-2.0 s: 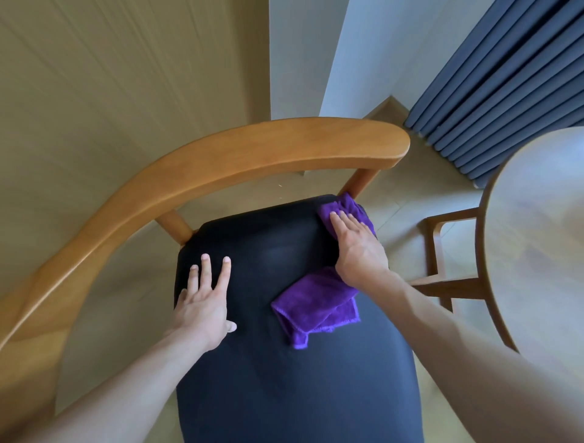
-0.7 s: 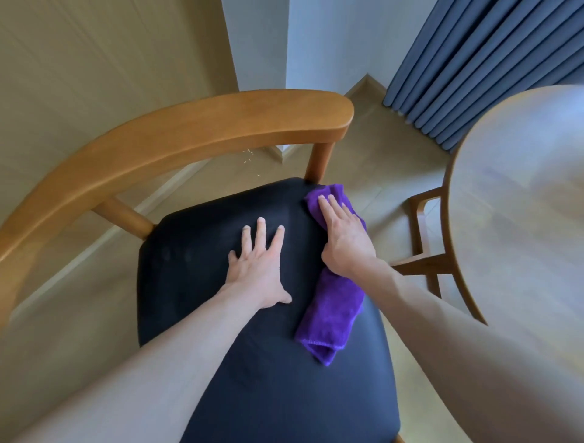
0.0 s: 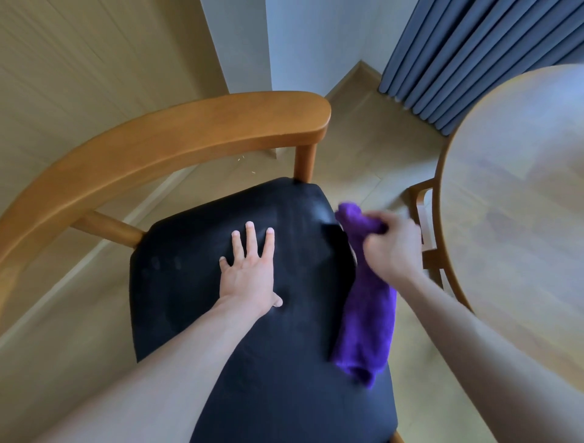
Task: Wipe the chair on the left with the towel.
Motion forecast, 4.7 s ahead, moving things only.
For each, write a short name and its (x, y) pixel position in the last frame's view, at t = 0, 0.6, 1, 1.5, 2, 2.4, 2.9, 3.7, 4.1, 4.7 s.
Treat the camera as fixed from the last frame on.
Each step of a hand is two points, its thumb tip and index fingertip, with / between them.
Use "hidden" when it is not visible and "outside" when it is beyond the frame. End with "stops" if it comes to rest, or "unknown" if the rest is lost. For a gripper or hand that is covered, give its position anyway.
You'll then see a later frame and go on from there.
purple towel: (368, 297) (353, 297) (373, 339) (396, 348) (372, 359) (398, 427) (371, 352) (374, 418) (350, 331) (344, 327)
left hand: (278, 299)/(267, 225) (281, 297)/(265, 227) (277, 302)/(270, 255) (308, 400)/(306, 320) (305, 405)/(306, 322) (304, 406)/(304, 322) (299, 407)/(259, 329) (296, 406)/(252, 336) (294, 404)/(249, 337) (291, 404)/(247, 338)
right hand: (376, 244)/(361, 216) (346, 323)/(318, 277) (384, 385)/(347, 342) (415, 352)/(383, 304) (393, 411)/(349, 369) outside/(382, 439) (372, 342)/(339, 312) (392, 434)/(370, 433) (332, 305)/(308, 272) (311, 388)/(288, 371)

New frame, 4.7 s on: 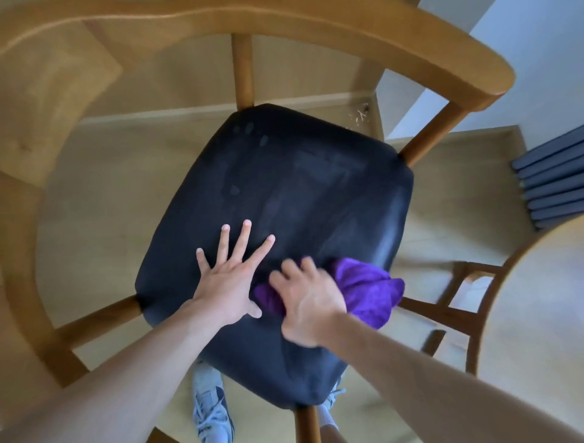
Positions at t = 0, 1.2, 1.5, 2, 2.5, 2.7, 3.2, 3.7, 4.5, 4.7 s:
purple towel: (347, 290) (351, 226) (337, 214) (331, 227) (327, 260) (344, 218) (314, 269) (298, 189) (251, 246) (264, 252)
left hand: (256, 312)/(268, 234) (256, 314)/(265, 232) (256, 313)/(265, 233) (262, 311)/(228, 222) (249, 305)/(220, 221) (248, 306)/(219, 222) (250, 303)/(214, 222) (246, 305)/(213, 224) (170, 260)/(162, 241) (173, 267)/(171, 245)
right hand: (284, 311)/(277, 285) (367, 178)/(348, 155) (294, 173)/(314, 139) (286, 239)/(276, 199) (319, 273)/(279, 257) (328, 188)/(309, 155) (289, 310)/(252, 273) (286, 139)/(287, 110) (220, 293)/(181, 260) (243, 306)/(195, 290)

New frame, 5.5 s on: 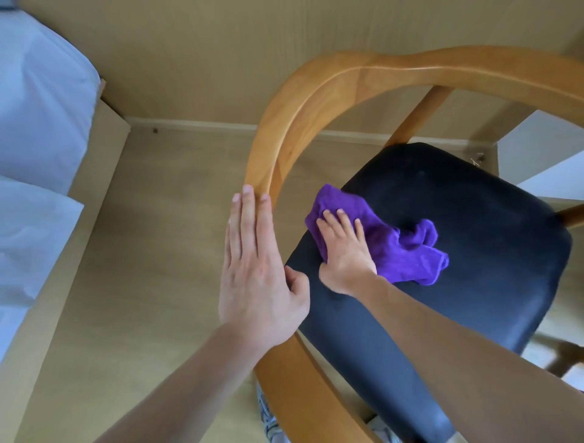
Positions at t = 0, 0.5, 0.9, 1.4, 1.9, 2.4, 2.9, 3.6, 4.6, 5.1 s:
purple towel: (376, 239) (370, 289) (356, 270) (385, 321) (369, 308) (417, 344) (343, 292) (410, 349) (401, 347) (414, 367)
left hand: (284, 271)/(259, 200) (283, 277)/(257, 209) (289, 307)/(252, 249) (293, 308)/(256, 249) (292, 309)/(257, 251) (308, 340)/(264, 279) (325, 373)/(272, 326) (337, 379)/(273, 325) (338, 384)/(274, 326) (338, 379)/(275, 325)
right hand: (328, 265)/(321, 217) (348, 332)/(311, 299) (309, 281)/(293, 252) (387, 385)/(338, 360) (316, 357)/(291, 326) (413, 392)/(406, 404) (305, 351)/(283, 317) (415, 431)/(401, 411) (370, 408)/(358, 387) (368, 428)/(351, 414)

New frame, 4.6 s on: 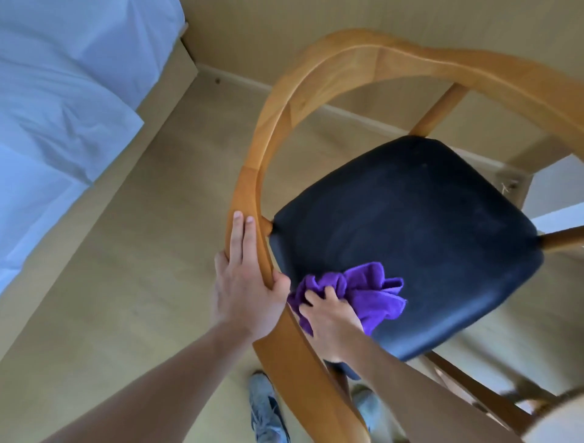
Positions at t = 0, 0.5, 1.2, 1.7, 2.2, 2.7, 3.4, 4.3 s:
purple towel: (351, 295) (353, 309) (410, 324) (380, 272) (390, 351) (434, 285) (392, 332) (437, 288)
left hand: (280, 271)/(248, 217) (280, 267)/(249, 216) (279, 265)/(248, 215) (280, 264)/(248, 216) (280, 268)/(250, 216) (297, 291)/(313, 259) (323, 301)/(318, 295) (354, 284)/(384, 220)
right hand: (309, 328)/(306, 313) (300, 336)/(292, 325) (405, 353)/(393, 357) (340, 294)/(337, 264) (369, 404)/(354, 375) (449, 262)/(438, 245) (365, 342)/(354, 327) (393, 320)/(402, 272)

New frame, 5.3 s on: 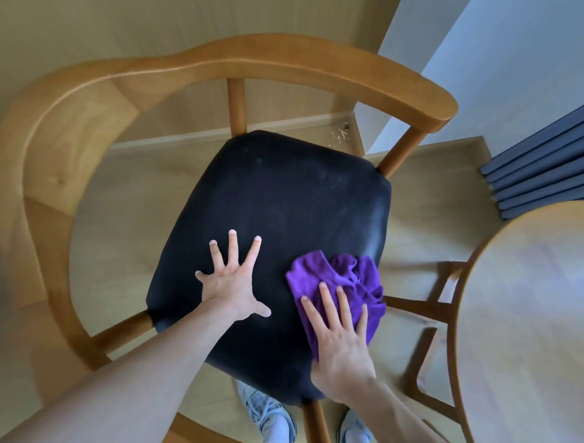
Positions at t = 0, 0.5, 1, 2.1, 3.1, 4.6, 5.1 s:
purple towel: (336, 294) (342, 293) (280, 210) (256, 179) outside outside outside
left hand: (271, 314)/(257, 235) (244, 305)/(235, 240) (228, 306)/(211, 236) (230, 305)/(214, 237) outside (149, 410)/(170, 370) (146, 409)/(140, 398)
right hand: (321, 360)/(307, 295) (360, 259)/(331, 242) (259, 272)/(251, 224) (251, 242)/(234, 202) outside outside/(258, 439) outside/(250, 433)

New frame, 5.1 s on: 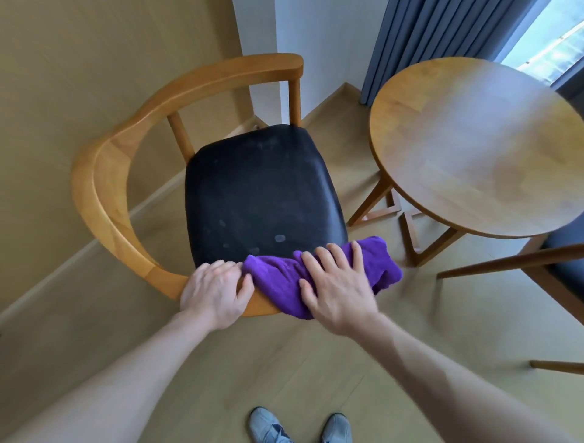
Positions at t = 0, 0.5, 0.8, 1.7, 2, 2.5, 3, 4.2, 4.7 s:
purple towel: (321, 276) (317, 273) (315, 273) (286, 284) (213, 291) (236, 289) (159, 261) (106, 184) (108, 168)
left hand: (248, 272)/(241, 284) (249, 268)/(243, 284) (181, 253)/(167, 264) (149, 232)/(134, 236) (147, 233)/(135, 235) (147, 234)/(138, 237) (92, 189)/(95, 152) (64, 161)/(78, 170) (101, 128)/(91, 133)
right hand: (304, 280)/(310, 260) (301, 275)/(311, 260) (302, 270)/(312, 260) (269, 275)/(283, 274) (176, 276)/(198, 271) (191, 307)/(222, 269) (109, 250)/(141, 241) (108, 137)/(125, 159) (125, 146)/(127, 154)

